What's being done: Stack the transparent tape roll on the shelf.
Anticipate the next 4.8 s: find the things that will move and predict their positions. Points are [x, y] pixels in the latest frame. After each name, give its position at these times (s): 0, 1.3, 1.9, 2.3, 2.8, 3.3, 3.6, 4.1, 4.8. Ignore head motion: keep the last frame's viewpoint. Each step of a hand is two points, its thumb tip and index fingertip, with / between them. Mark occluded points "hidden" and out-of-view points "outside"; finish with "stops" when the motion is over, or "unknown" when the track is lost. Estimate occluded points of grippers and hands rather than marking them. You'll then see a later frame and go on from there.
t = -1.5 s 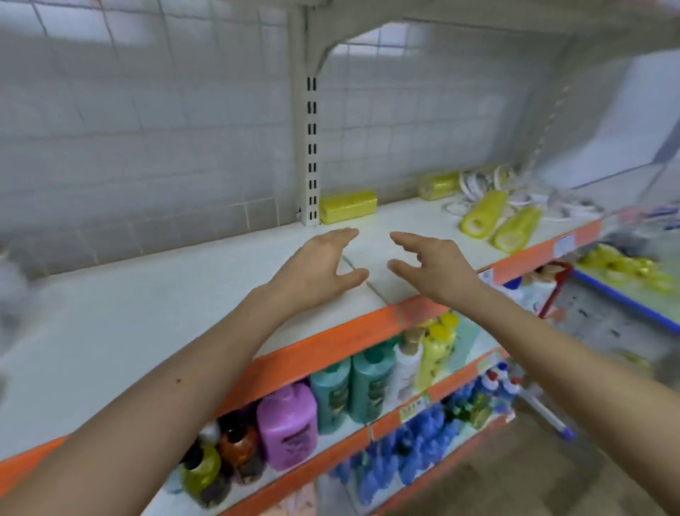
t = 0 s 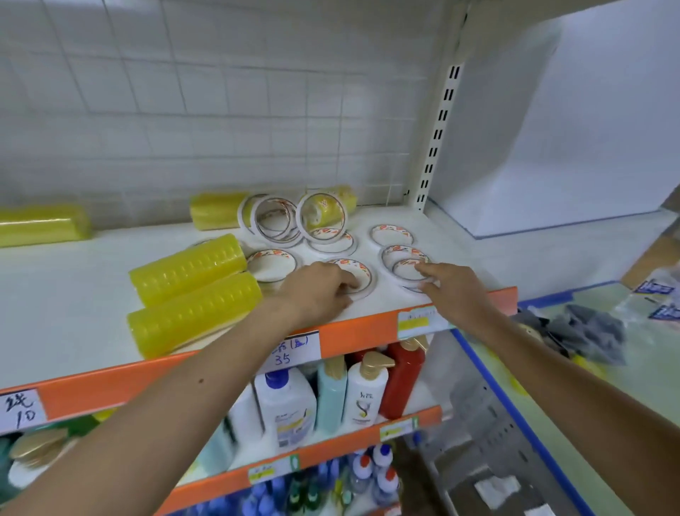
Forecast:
thin white tape roll: [351, 278] outside outside outside outside outside outside outside outside
thin white tape roll: [411, 270] outside outside outside outside hidden outside outside outside
left hand: [351, 295]/[359, 280] outside outside outside outside outside outside outside outside
right hand: [423, 281]/[414, 265] outside outside outside outside outside outside outside outside

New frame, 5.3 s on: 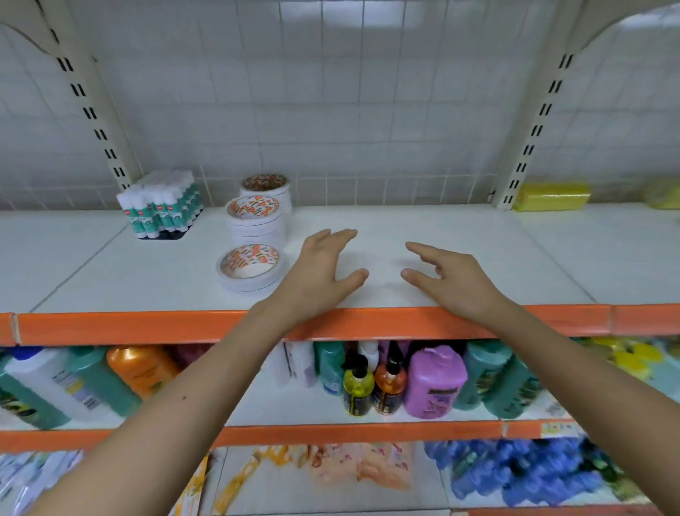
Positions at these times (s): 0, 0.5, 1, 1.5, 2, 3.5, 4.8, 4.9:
thin white tape roll: hidden outside outside outside outside outside [264, 255] [260, 254]
thin white tape roll: hidden outside outside outside outside outside [326, 236] [315, 238]
left hand: [366, 267]/[356, 225] outside outside outside outside outside [254, 277]/[267, 262] [245, 279]/[262, 265]
right hand: [400, 269]/[402, 238] outside outside outside outside outside [355, 242]/[342, 240] [342, 243]/[330, 242]

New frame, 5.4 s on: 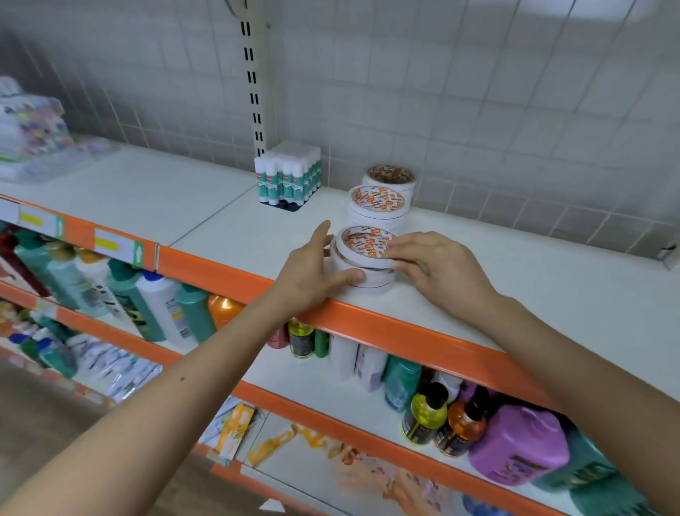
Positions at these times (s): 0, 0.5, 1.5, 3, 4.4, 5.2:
left hand: [363, 273]/[330, 216] [372, 280]/[339, 213] [370, 271]/[347, 230] outside outside outside
right hand: [394, 265]/[386, 258] [384, 290]/[396, 245] [380, 255]/[385, 253] outside outside outside

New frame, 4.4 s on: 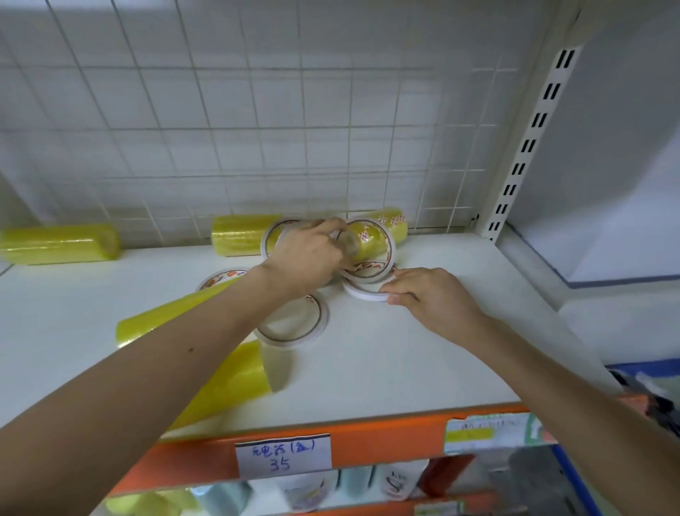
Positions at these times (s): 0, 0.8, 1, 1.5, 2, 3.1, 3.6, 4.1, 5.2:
thin white tape roll: [365, 250] [187, 226] [4, 267] outside outside outside outside outside outside
thin white tape roll: [369, 285] [228, 269] [80, 293] outside outside outside outside outside outside
left hand: [322, 276]/[337, 280] [184, 253]/[202, 239] [29, 299]/[49, 277] outside outside outside outside outside outside
right hand: [389, 295]/[381, 289] [267, 282]/[264, 275] [141, 305]/[137, 295] outside outside outside outside outside outside

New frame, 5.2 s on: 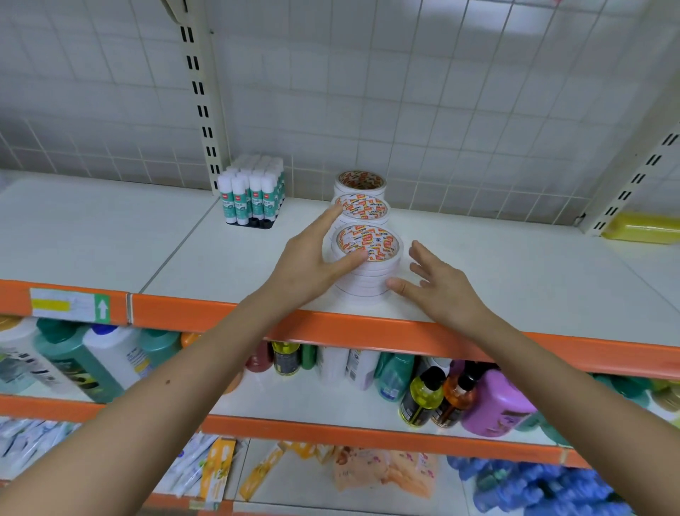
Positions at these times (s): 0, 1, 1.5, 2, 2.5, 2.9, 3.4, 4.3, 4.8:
thin white tape roll: hidden hidden hidden outside outside outside outside outside [582, 264]
thin white tape roll: hidden hidden hidden outside outside outside outside outside [594, 241]
left hand: [367, 251]/[346, 201] outside outside outside outside outside outside outside [552, 284]/[545, 269]
right hand: [384, 280]/[411, 236] outside outside outside outside outside outside outside [622, 255]/[600, 250]

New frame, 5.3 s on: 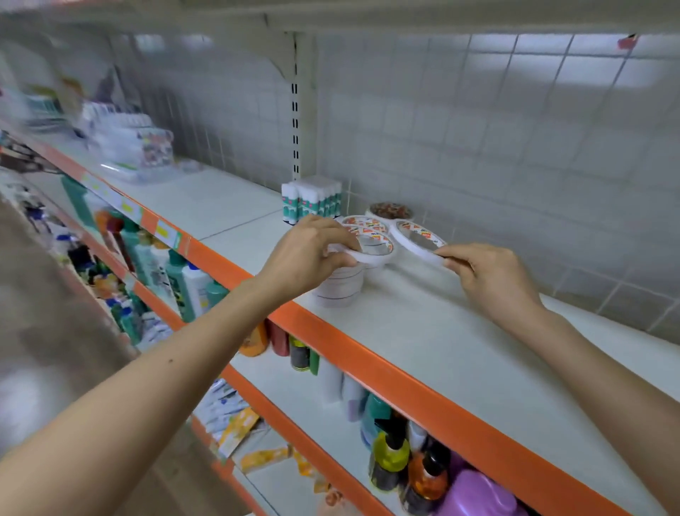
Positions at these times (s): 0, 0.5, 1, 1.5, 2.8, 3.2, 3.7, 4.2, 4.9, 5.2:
thin white tape roll: [367, 246] [353, 220] [343, 207] [380, 196] [365, 194] [365, 194] [388, 205] stops
thin white tape roll: [421, 241] [404, 231] [395, 217] [425, 201] [347, 215] [350, 219] [372, 240] stops
left hand: [352, 263]/[351, 252] [346, 239]/[350, 230] [341, 221]/[346, 213] [378, 209]/[383, 202] [338, 209]/[349, 201] [347, 203]/[360, 194] [371, 212]/[381, 195] [371, 213]/[383, 200] [371, 211]/[384, 195] [369, 218]/[382, 200]
right hand: [447, 261]/[432, 253] [427, 250]/[417, 242] [418, 234]/[414, 230] [443, 215]/[439, 213] [366, 228]/[362, 227] [375, 229]/[372, 213] [401, 222]/[416, 218] [398, 218]/[407, 218] [397, 217]/[408, 204] [397, 223]/[411, 211]

